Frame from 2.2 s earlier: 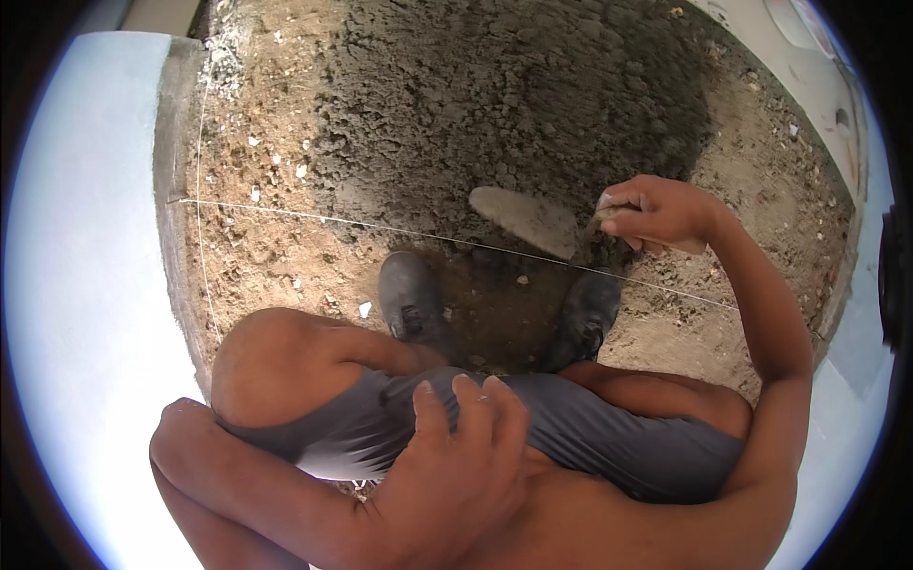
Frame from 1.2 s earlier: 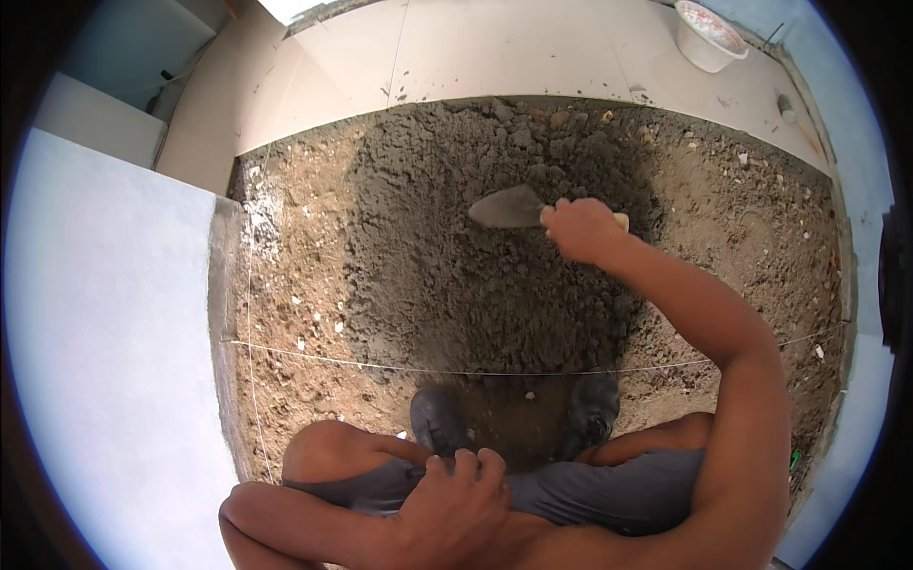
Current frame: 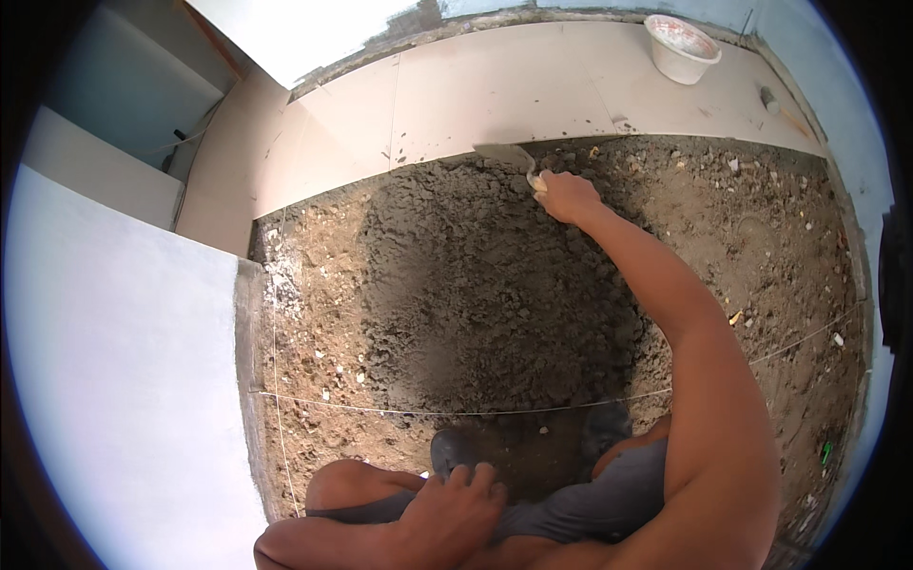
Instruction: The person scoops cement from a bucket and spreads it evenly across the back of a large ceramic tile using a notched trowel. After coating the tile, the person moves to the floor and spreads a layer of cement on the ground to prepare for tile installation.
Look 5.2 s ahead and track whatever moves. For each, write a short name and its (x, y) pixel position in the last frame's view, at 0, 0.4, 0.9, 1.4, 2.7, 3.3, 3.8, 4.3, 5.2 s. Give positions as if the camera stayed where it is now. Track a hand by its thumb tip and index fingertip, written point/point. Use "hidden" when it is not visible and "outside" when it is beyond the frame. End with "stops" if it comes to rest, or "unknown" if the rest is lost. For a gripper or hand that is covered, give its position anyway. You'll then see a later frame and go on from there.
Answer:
steel trowel with wooden handle: (519, 164) (528, 151) (578, 134) (582, 167) hidden hidden outside outside hidden
left hand: (485, 531)/(490, 494) (488, 523)/(491, 487) (483, 525)/(488, 491) (493, 515)/(499, 486) (280, 445)/(304, 405) (225, 456)/(270, 403) (262, 519)/(280, 497) outside outside
right hand: (539, 196)/(549, 181) (550, 186)/(560, 175) (587, 185)/(601, 180) (596, 198)/(608, 189) unknown

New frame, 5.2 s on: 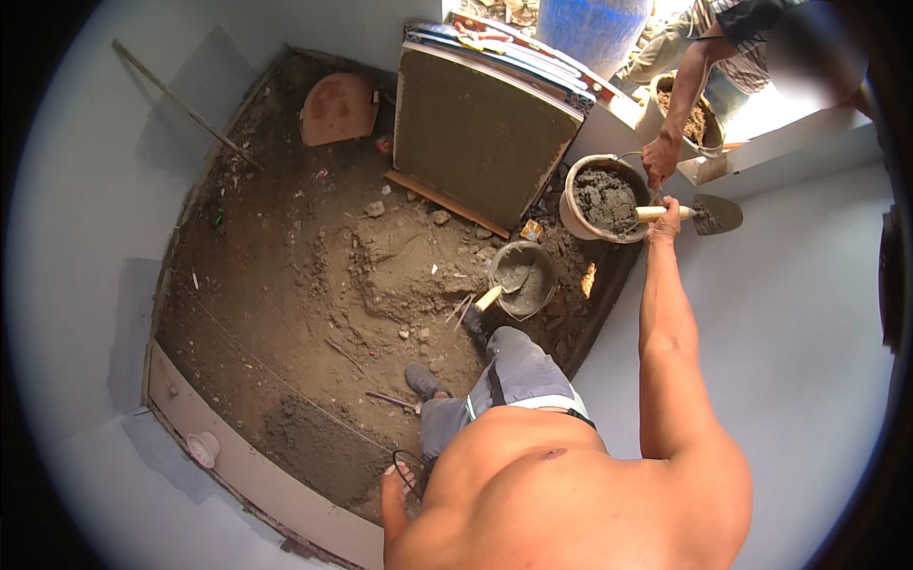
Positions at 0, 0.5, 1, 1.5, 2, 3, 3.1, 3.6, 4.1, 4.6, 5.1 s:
steel trowel with wooden handle: (696, 214) (691, 207) (680, 175) (527, 222) (263, 435) (191, 457) (186, 453) (242, 363) (610, 221) (787, 73) (780, 162)
pinkish-orange plastic bucket: (602, 199) (615, 180) (617, 205) (503, 261) (344, 418) (210, 517) (214, 514) (296, 328) (539, 291) (688, 116) (663, 82)
left hand: (399, 464)/(401, 461) (371, 445)/(366, 442) (428, 461)/(426, 462) (423, 469)/(426, 467) (376, 456)/(385, 445) outside/(244, 569) outside/(248, 565) (335, 486)/(350, 485) (323, 474)/(332, 475) (369, 390)/(366, 386) (379, 445)/(378, 446)
right hand: (670, 196)/(666, 197) (678, 190)/(674, 189) (656, 164)/(653, 166) (510, 231)/(506, 233) (280, 446)/(290, 451) (204, 476)/(209, 477) (200, 473)/(205, 474) (256, 409)/(266, 408) (563, 244)/(568, 248) (754, 78)/(751, 84) unknown

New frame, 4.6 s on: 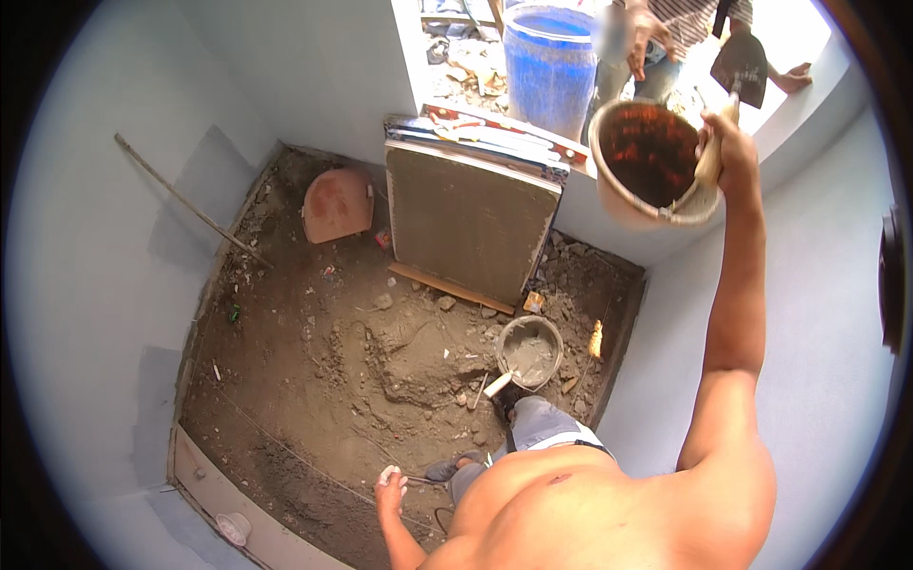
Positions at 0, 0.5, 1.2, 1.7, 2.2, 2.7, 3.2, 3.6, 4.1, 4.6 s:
steel trowel with wooden handle: (732, 94) (744, 184) (739, 271) (704, 155) (707, 130) (675, 122) (550, 310) (350, 550) outside (208, 528)
pinkish-orange plastic bucket: (652, 164) (624, 133) (584, 95) stops
beige cement-stained plastic bucket: (653, 167) (653, 167) (653, 167) (650, 166) (648, 173) (650, 176) (538, 383) outside outside outside
left hand: (395, 472)/(392, 468) (410, 520)/(410, 521) (398, 501)/(399, 501) (476, 481)/(470, 484) (500, 491)/(496, 497) (530, 508)/(530, 510) (492, 517)/(492, 517) (446, 545)/(453, 530) outside outside

